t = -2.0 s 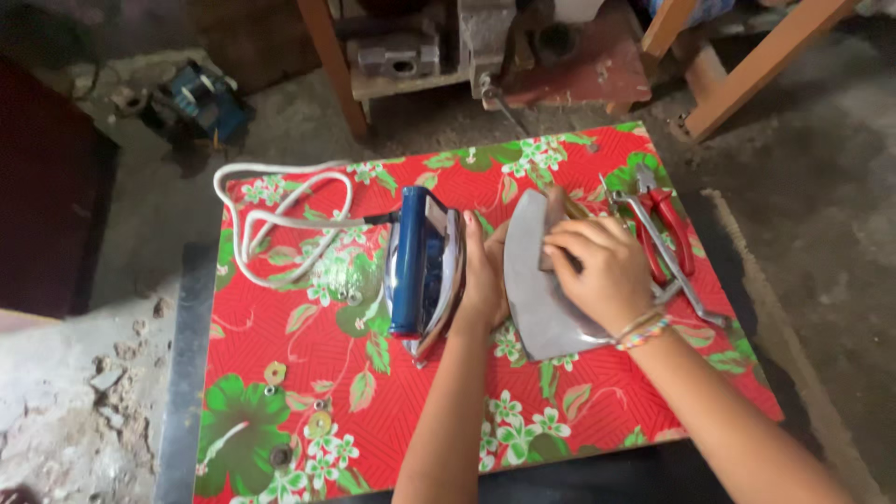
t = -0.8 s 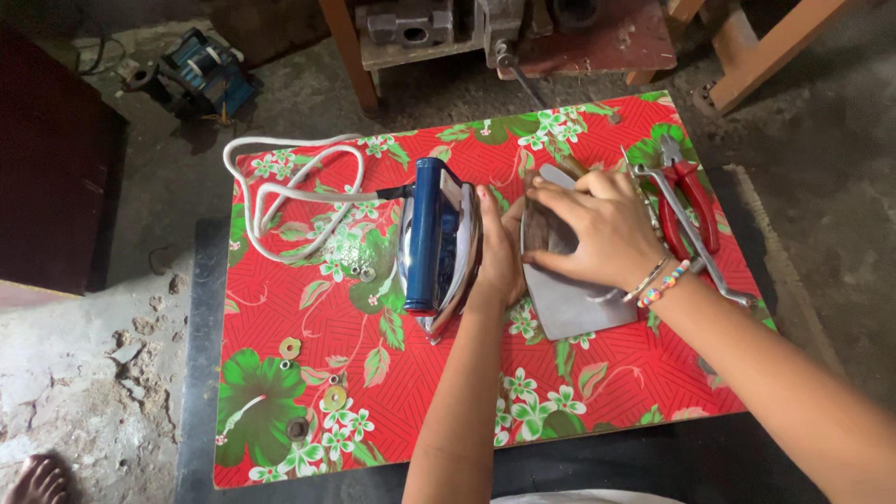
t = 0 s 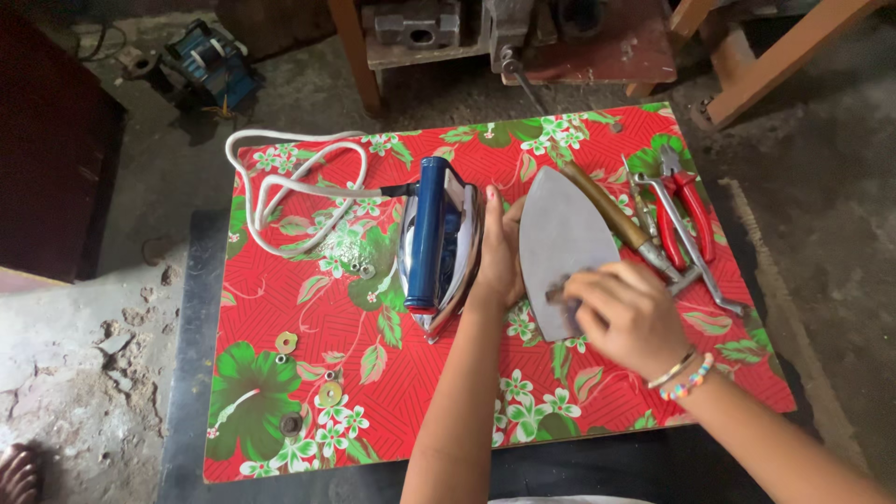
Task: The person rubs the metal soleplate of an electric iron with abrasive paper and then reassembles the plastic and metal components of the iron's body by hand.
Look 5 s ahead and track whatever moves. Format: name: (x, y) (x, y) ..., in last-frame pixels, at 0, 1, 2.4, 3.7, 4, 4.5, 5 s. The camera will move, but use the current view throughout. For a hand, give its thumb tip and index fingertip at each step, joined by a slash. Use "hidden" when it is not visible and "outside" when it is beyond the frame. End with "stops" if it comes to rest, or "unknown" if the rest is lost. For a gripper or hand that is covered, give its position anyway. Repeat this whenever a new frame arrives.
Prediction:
folded brown abrasive paper: (567, 293) (556, 270) (536, 221) (542, 328) (571, 203) (563, 237) (561, 245)
right hand: (582, 300)/(570, 291) (555, 279)/(552, 268) (542, 224)/(538, 223) (558, 345)/(539, 328) (558, 214)/(556, 189) (551, 242)/(544, 221) (569, 239)/(561, 226)

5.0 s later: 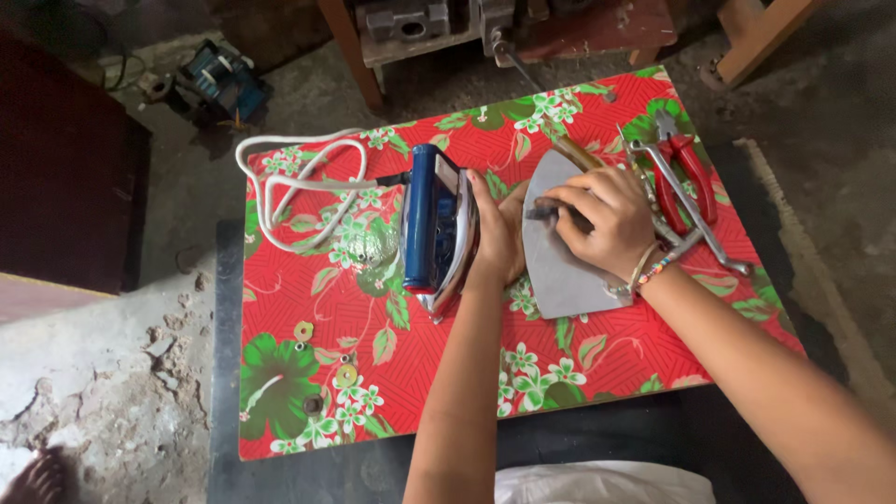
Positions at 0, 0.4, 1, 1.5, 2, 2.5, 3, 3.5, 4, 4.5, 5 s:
folded brown abrasive paper: (553, 214) (563, 235) (562, 192) (558, 217) (544, 309) (541, 253) (574, 243) (576, 258) (569, 232) (549, 185) (565, 214)
right hand: (562, 207)/(551, 196) (556, 226)/(548, 224) (564, 210)/(550, 205) (562, 214)/(552, 201) (559, 320)/(545, 301) (562, 288)/(545, 264) (579, 319)/(568, 263) (579, 292)/(589, 278) (550, 252)/(569, 225) (532, 207)/(553, 175) (571, 242)/(561, 197)

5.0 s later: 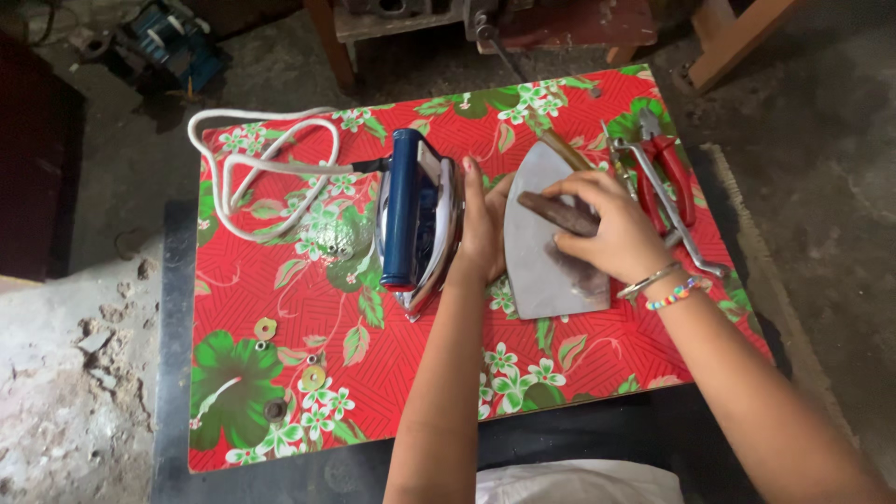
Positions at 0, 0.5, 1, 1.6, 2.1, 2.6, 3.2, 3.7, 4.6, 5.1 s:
folded brown abrasive paper: (556, 213) (544, 255) (578, 257) (555, 309) (592, 284) (548, 308) (556, 284) (555, 267) (554, 293) (570, 294)
left hand: (463, 162)/(540, 167) (460, 162)/(541, 170) (459, 162)/(541, 168) (458, 162)/(543, 169) (461, 160)/(541, 167) (458, 163)/(537, 167) (516, 180)/(530, 169) stops
right hand: (560, 242)/(552, 195) (570, 272)/(544, 245) (589, 264)/(591, 231) (587, 318)/(566, 304) (625, 292)/(610, 276) (572, 322)/(560, 302) (569, 289)/(566, 277) (573, 269)/(572, 257) (569, 302)/(568, 288) (584, 300)/(585, 288)

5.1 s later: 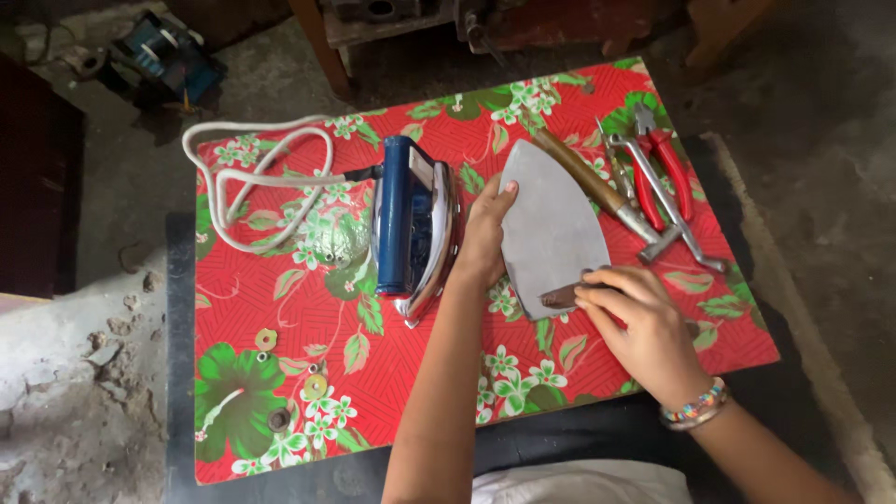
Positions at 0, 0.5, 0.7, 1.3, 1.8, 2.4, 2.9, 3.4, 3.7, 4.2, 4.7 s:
folded brown abrasive paper: (567, 295) (571, 256) (570, 296) (548, 251) (565, 271) (559, 208) (577, 234) (579, 233) (579, 231) (559, 298) (556, 271)
left hand: (515, 182)/(529, 171) (516, 185)/(529, 172) (517, 186)/(530, 173) (514, 184)/(526, 171) (517, 184)/(529, 170) (524, 205)/(532, 174) (528, 210)/(533, 178) (510, 193)/(526, 173) (523, 219)/(528, 177) (529, 230)/(529, 179) (501, 193)/(533, 172)
right hand: (581, 301)/(582, 289) (585, 263)/(589, 258) (590, 305)/(588, 297) (559, 256)/(567, 252) (581, 276)/(583, 269) (572, 215)/(575, 203) (594, 264)/(594, 234) (596, 263)/(596, 236) (595, 261)/(594, 236) (573, 314)/(573, 296) (557, 334)/(561, 279)

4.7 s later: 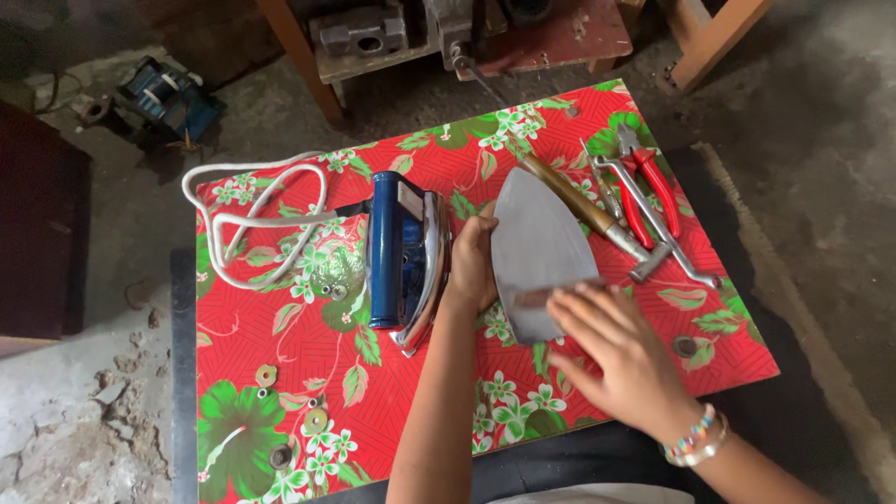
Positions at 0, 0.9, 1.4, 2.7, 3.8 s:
folded brown abrasive paper: (546, 297) (538, 217) (546, 301) (532, 254) (602, 289)
left hand: (490, 220)/(521, 197) (485, 211)/(515, 200) (488, 212)/(525, 200) (466, 199)/(524, 197) (486, 204)/(526, 202)
right hand: (552, 360)/(551, 304) (531, 281)/(542, 224) (545, 364)/(546, 305) (530, 320)/(538, 258) (573, 325)/(597, 261)

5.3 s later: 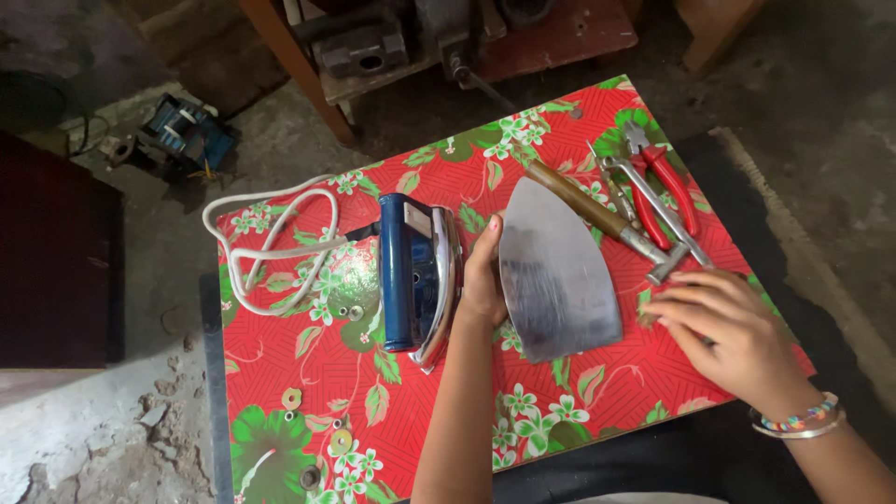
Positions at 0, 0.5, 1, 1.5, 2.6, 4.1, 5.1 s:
folded brown abrasive paper: (652, 316) (598, 301) (588, 306) (587, 309) (563, 331) (540, 236) (548, 274)
right hand: (665, 316)/(649, 303) (607, 310)/(600, 286) (592, 316)/(583, 295) (593, 322)/(582, 295) (569, 341)/(555, 319) (539, 243)/(537, 228) (549, 288)/(550, 276)

